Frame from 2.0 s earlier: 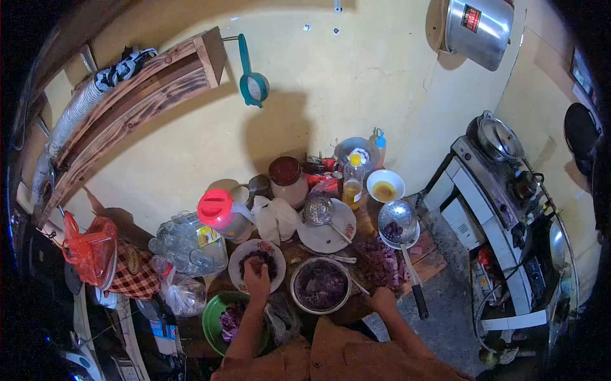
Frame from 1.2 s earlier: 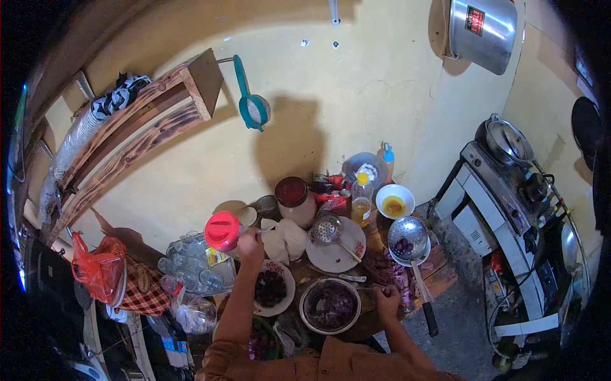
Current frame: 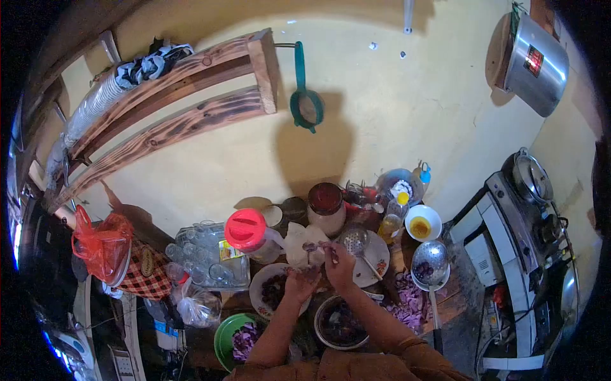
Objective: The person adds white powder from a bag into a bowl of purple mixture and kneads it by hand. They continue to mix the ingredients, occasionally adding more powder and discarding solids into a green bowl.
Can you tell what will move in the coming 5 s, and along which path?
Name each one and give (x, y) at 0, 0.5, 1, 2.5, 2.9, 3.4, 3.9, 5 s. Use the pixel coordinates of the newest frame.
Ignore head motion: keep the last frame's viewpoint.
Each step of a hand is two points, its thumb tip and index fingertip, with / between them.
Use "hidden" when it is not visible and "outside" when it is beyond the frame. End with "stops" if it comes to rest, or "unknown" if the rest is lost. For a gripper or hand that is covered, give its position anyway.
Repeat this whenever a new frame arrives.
metal spoon: (320, 247) (307, 243) (314, 246) (321, 253) (321, 266) (366, 312) (362, 333) (376, 329)
left hand: (292, 266)/(306, 261) (295, 256)/(304, 249) (295, 254)/(303, 246) (291, 251)/(301, 247) (293, 260)/(305, 253) (320, 301)/(336, 297) (324, 315)/(336, 311) (351, 324)/(348, 319)
right hand: (327, 250)/(327, 245) (309, 246)/(307, 240) (321, 240)/(319, 239) (343, 244)/(340, 242) (346, 256)/(343, 254) (393, 307)/(390, 303) (376, 342)/(374, 339) (394, 339)/(391, 336)

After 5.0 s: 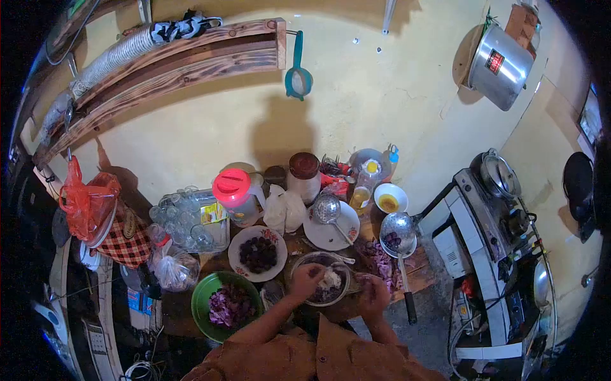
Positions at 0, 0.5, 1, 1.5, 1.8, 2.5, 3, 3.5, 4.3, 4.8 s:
purple dough: (326, 285) (317, 273) (316, 275) (319, 280) (317, 282) (316, 284) (322, 279) stops
left hand: (327, 273)/(324, 269) (335, 288)/(337, 273) (331, 297)/(326, 275) (314, 283)/(315, 272) (309, 283)/(311, 273) (301, 281)/(298, 270) (295, 277)/(292, 267) stops
right hand: (369, 280)/(366, 278) (377, 274)/(380, 271) (354, 280)/(364, 267) (335, 281)/(334, 271) (321, 290)/(320, 273) (322, 277)/(322, 272) (305, 297)/(305, 279) (316, 290)/(317, 279) (311, 274)/(311, 268) (326, 288)/(321, 279)

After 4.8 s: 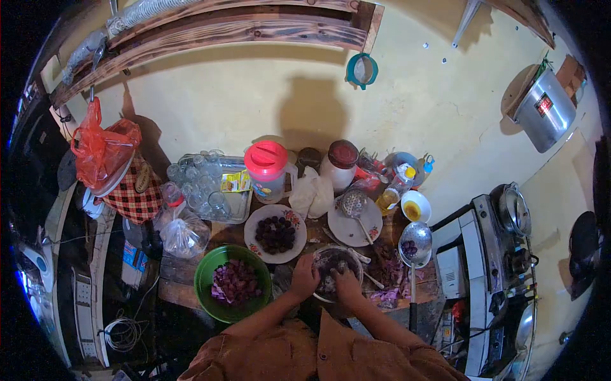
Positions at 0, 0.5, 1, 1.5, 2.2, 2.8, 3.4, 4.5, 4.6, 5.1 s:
right hand: (339, 283)/(336, 273) (339, 274)/(340, 266) (322, 278)/(329, 261) (324, 272)/(327, 268) (334, 285)/(337, 276) (324, 276)/(328, 265) (323, 280)/(324, 272) (321, 285)/(320, 279) (322, 286)/(319, 277) (335, 289)/(333, 269)

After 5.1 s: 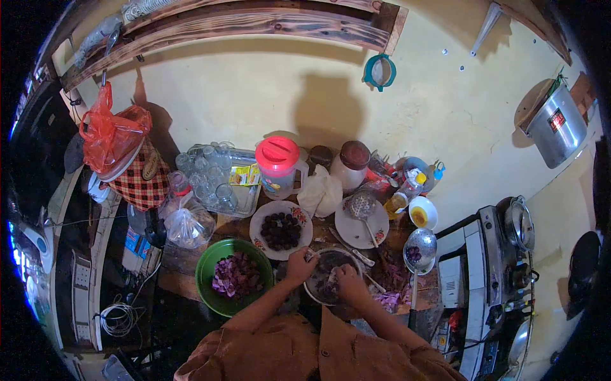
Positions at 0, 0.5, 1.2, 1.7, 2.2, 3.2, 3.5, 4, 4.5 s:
right hand: (337, 290)/(336, 270) (336, 276)/(338, 272) (328, 291)/(345, 262) (329, 280)/(340, 266) (328, 299)/(333, 271) (324, 291)/(317, 276) (336, 289)/(333, 281) (341, 291)/(340, 289) (319, 290)/(313, 287)

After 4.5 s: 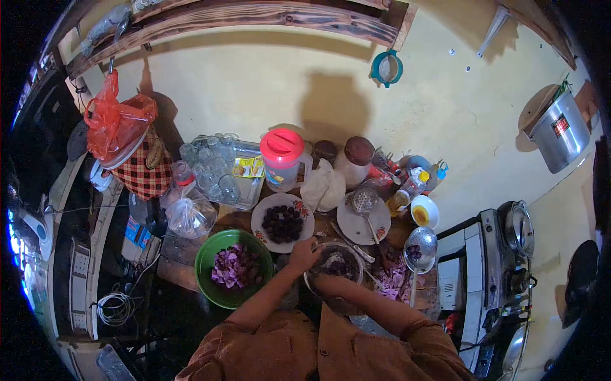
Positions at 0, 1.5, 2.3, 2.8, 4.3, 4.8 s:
purple dough: (334, 273) (336, 267) (338, 270) (337, 268) (329, 255) (327, 256)
left hand: (324, 247)/(314, 245) (322, 249)/(313, 249) (313, 273)/(311, 273) (320, 275)/(311, 262) (312, 266)/(305, 251) (309, 263)/(303, 249)
right hand: (319, 285)/(313, 281) (330, 273)/(334, 264) (321, 284)/(331, 264) (338, 277)/(351, 264) (315, 263)/(345, 244) (321, 264)/(332, 248)

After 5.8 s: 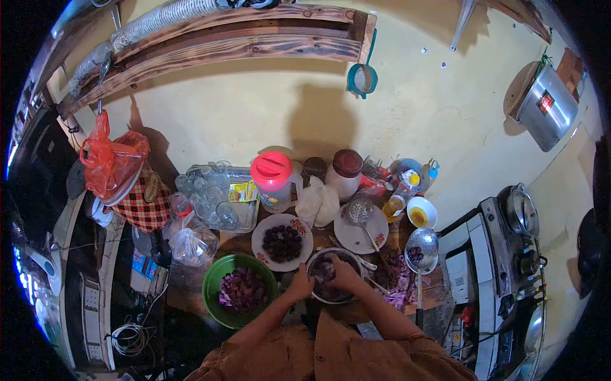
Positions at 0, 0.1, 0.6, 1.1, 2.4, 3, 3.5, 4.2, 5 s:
purple dough: (327, 272) (329, 272) (332, 276) (331, 275) (336, 277) (333, 281) (331, 279) (337, 290) (333, 288)
right hand: (328, 285)/(330, 263) (330, 282)/(326, 262) (328, 289)/(328, 262) (328, 276)/(333, 267) (326, 295)/(332, 272) (340, 289)/(332, 264) (327, 284)/(327, 271) (336, 300)/(332, 277) (336, 294)/(327, 277)

